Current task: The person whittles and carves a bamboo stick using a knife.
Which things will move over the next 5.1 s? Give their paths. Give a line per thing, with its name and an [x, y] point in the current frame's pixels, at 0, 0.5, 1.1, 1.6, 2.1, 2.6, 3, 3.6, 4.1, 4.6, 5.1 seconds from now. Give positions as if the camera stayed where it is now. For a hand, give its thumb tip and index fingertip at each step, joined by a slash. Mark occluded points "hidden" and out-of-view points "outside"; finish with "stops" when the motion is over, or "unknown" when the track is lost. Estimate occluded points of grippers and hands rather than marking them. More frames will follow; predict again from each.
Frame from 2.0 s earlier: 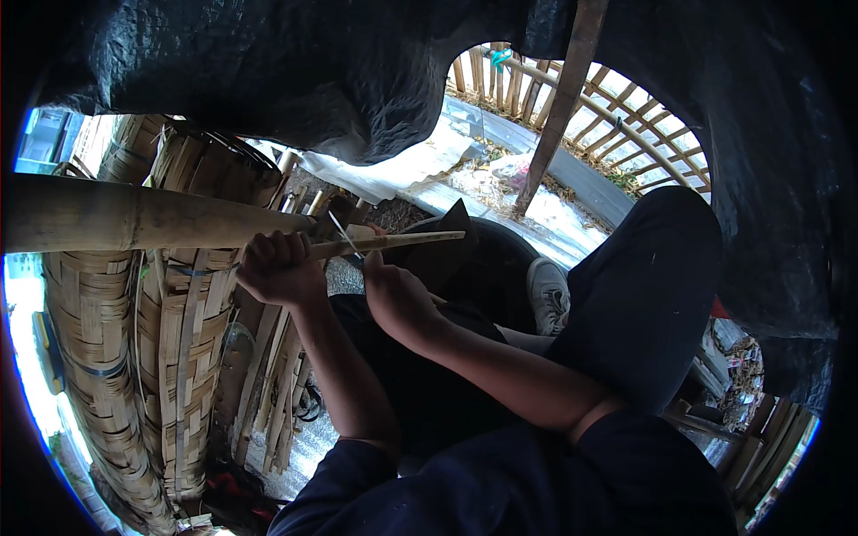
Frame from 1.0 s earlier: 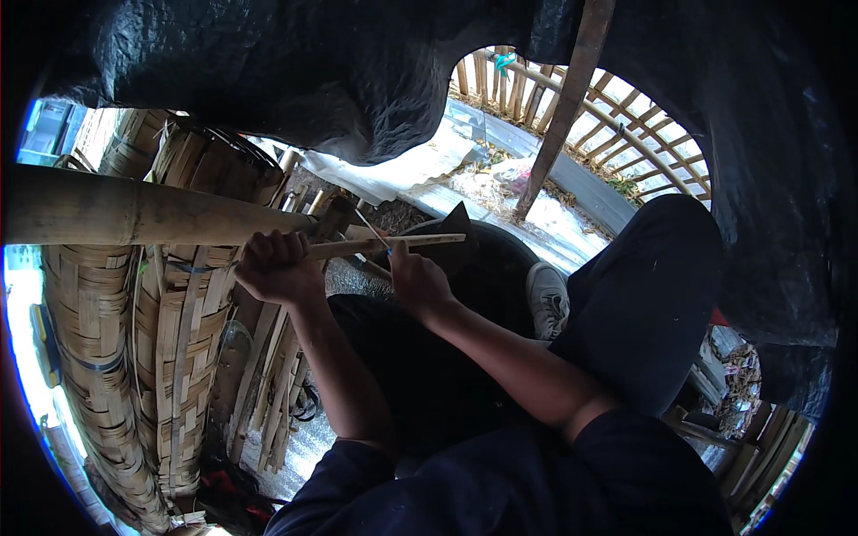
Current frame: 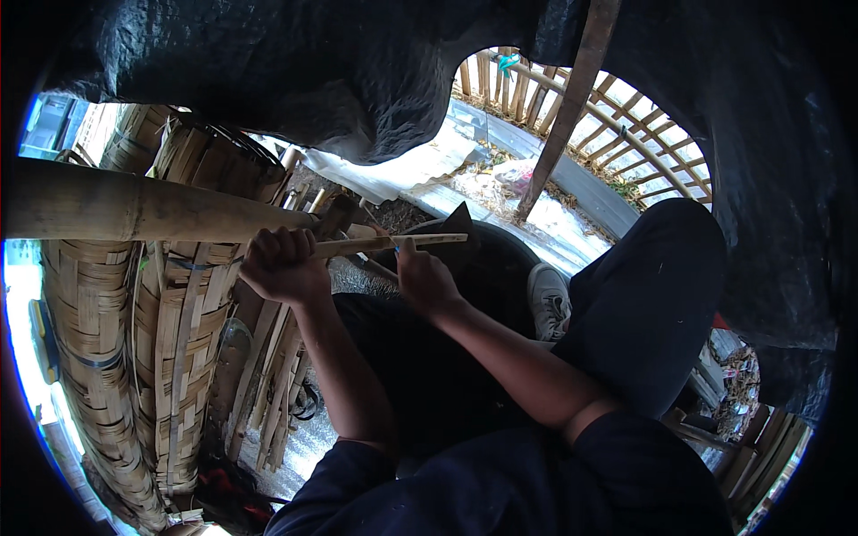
blue-handled knife: [393, 241] [370, 255] [393, 236] [396, 238] [433, 239] [410, 240] [440, 238] [400, 243] [457, 242] [426, 235] [438, 213]
right hand: [394, 262]/[402, 259] [386, 264]/[392, 256] [404, 264]/[405, 253] [398, 257]/[402, 255] [426, 250]/[433, 252] [409, 252]/[414, 257] [434, 251]/[440, 255] [402, 252]/[406, 262] [456, 255]/[457, 256] [426, 242]/[432, 253] [441, 215]/[445, 228]

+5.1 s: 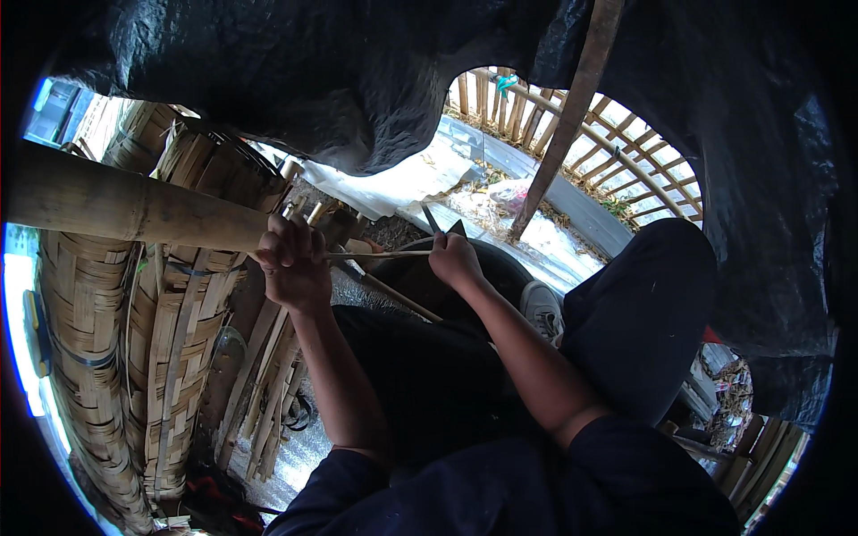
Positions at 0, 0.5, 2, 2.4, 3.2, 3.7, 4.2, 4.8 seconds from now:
thin bamboo stick: [354, 256] [357, 253] [355, 257] [354, 258] [359, 255] [376, 250] [378, 260] [369, 255]
blue-handled knife: [436, 229] [412, 224] [374, 256] [377, 261] [392, 221] [429, 174] [381, 188] [307, 196]
left hand: [252, 257]/[285, 264] [250, 248]/[295, 261] [275, 236]/[304, 255] [268, 241]/[294, 257] [264, 236]/[290, 253] [405, 232]/[386, 223] [373, 221]/[383, 243] [315, 226]/[335, 233]
right hand: [439, 232]/[442, 245] [417, 228]/[415, 246] [379, 260]/[386, 259] [383, 271]/[392, 263] [396, 234]/[392, 246] [435, 189]/[404, 173] [390, 209]/[366, 201] [378, 247]/[378, 197]

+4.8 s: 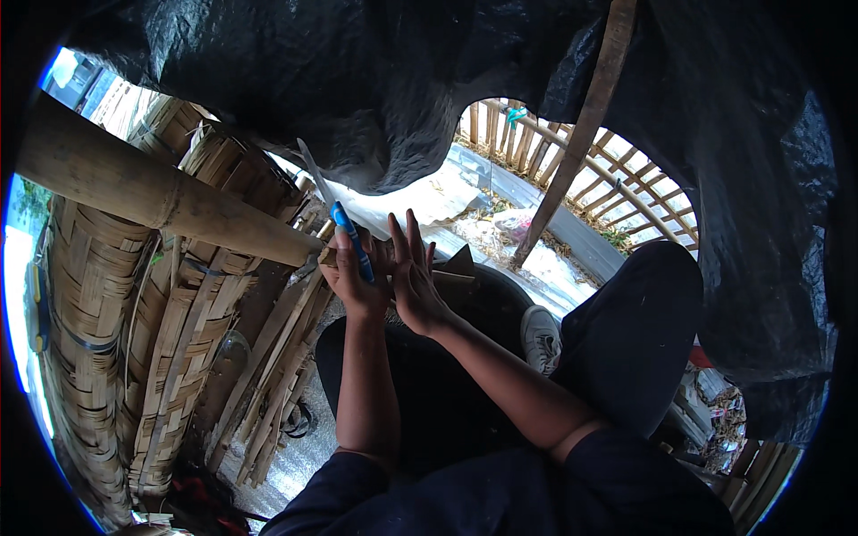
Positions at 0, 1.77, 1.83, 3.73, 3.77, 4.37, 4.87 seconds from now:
thin bamboo stick: [389, 268] [410, 277] [411, 277] [425, 271] [425, 271] [426, 266] [408, 268]
blue-handled knife: [335, 209] [474, 194] [473, 203] [427, 265] [426, 265] [425, 260] [416, 261]
left hand: [341, 237]/[358, 246] [375, 236]/[401, 218] [354, 240]/[399, 225] [331, 249]/[368, 274] [332, 247]/[369, 273] [340, 252]/[373, 276] [336, 243]/[368, 277]
right hand: [397, 262]/[398, 217] [470, 198]/[454, 217] [472, 205]/[457, 224] [436, 278]/[442, 281] [436, 278]/[442, 281] [435, 278]/[441, 281] [424, 277]/[430, 281]

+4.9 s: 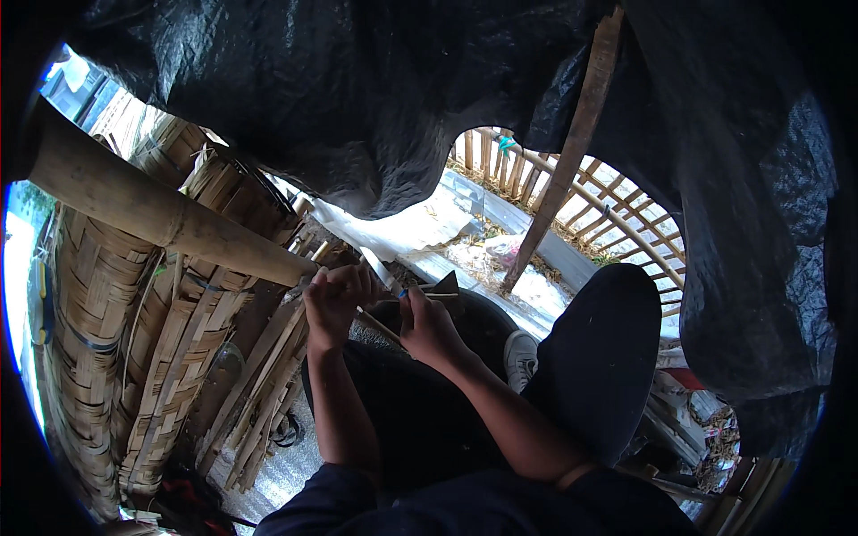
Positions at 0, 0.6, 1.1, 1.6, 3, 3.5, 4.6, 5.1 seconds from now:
thin bamboo stick: [383, 295] [354, 293] [349, 291] [365, 293] [369, 284] [362, 283] [370, 290] [369, 291]
blue-handled knife: [397, 287] [386, 285] [387, 289] [399, 291] [381, 282] [381, 283] [381, 283] [379, 290]
left hand: [319, 270]/[348, 301] [289, 264]/[314, 292] [281, 264]/[307, 288] [287, 263]/[317, 291] [292, 264]/[318, 290] [290, 262]/[315, 288] [306, 267]/[329, 292] [298, 271]/[322, 296]
right hand: [403, 302]/[410, 305] [392, 300]/[398, 305] [391, 300]/[398, 308] [407, 302]/[418, 303] [389, 293]/[399, 302] [390, 293]/[399, 302] [388, 299]/[396, 305] [388, 307]/[392, 304]

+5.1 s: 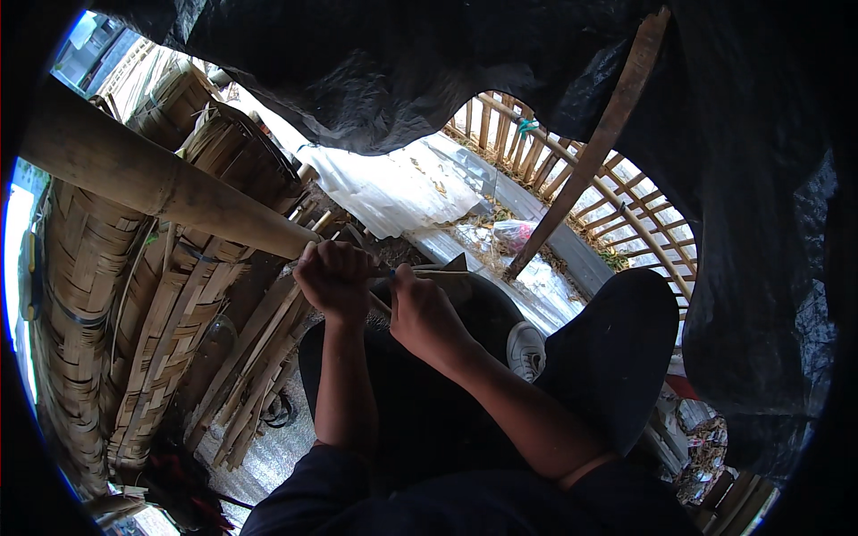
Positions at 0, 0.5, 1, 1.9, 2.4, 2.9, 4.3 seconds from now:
thin bamboo stick: [381, 272] [374, 274] [377, 275] [364, 267] [370, 270] [364, 265] [354, 267]
blue-handled knife: [390, 271] [375, 284] [388, 273] [416, 278] [403, 270] [429, 276] [400, 275]
left hand: [302, 245]/[327, 275] [296, 248]/[317, 276] [311, 249]/[326, 276] [283, 244]/[300, 269] [290, 243]/[306, 268] [281, 240]/[297, 264] [274, 244]/[287, 265]
right hand: [398, 290]/[404, 287] [389, 297]/[393, 278] [401, 297]/[405, 289] [416, 294]/[420, 291] [408, 294]/[414, 294] [428, 290]/[432, 287] [407, 287]/[412, 287]

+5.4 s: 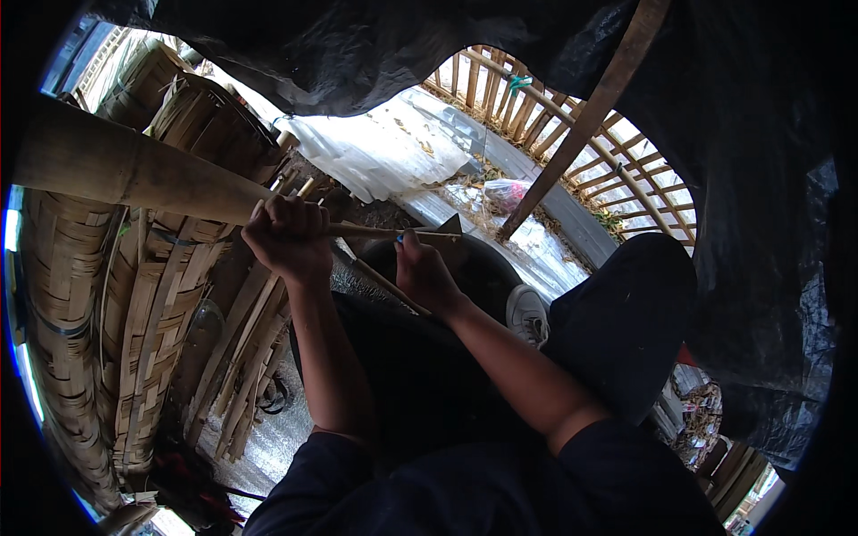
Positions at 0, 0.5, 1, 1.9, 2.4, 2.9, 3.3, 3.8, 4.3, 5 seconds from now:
thin bamboo stick: [351, 230] [370, 219] [348, 233] [369, 222] [367, 220] [360, 225] stops
blue-handled knife: [398, 236] [474, 250] [417, 235] [475, 249] [493, 264] [388, 223] [384, 221] [378, 220] [402, 224] [428, 234]
left hand: [259, 208]/[280, 233] [273, 191]/[293, 218] [257, 209]/[280, 233] [283, 190]/[304, 219] [276, 187]/[297, 215] [272, 198]/[289, 225] [264, 200]/[287, 221] [269, 193]/[290, 217] [260, 200]/[281, 221] [266, 195]/[283, 220]
right hand: [399, 253]/[404, 246] [463, 254]/[465, 251] [417, 250]/[423, 250] [470, 260]/[475, 255] [482, 279]/[487, 282] [391, 242]/[397, 238] [391, 240]/[395, 238] [384, 245]/[388, 247] [400, 232]/[403, 240] [425, 248]/[427, 247]

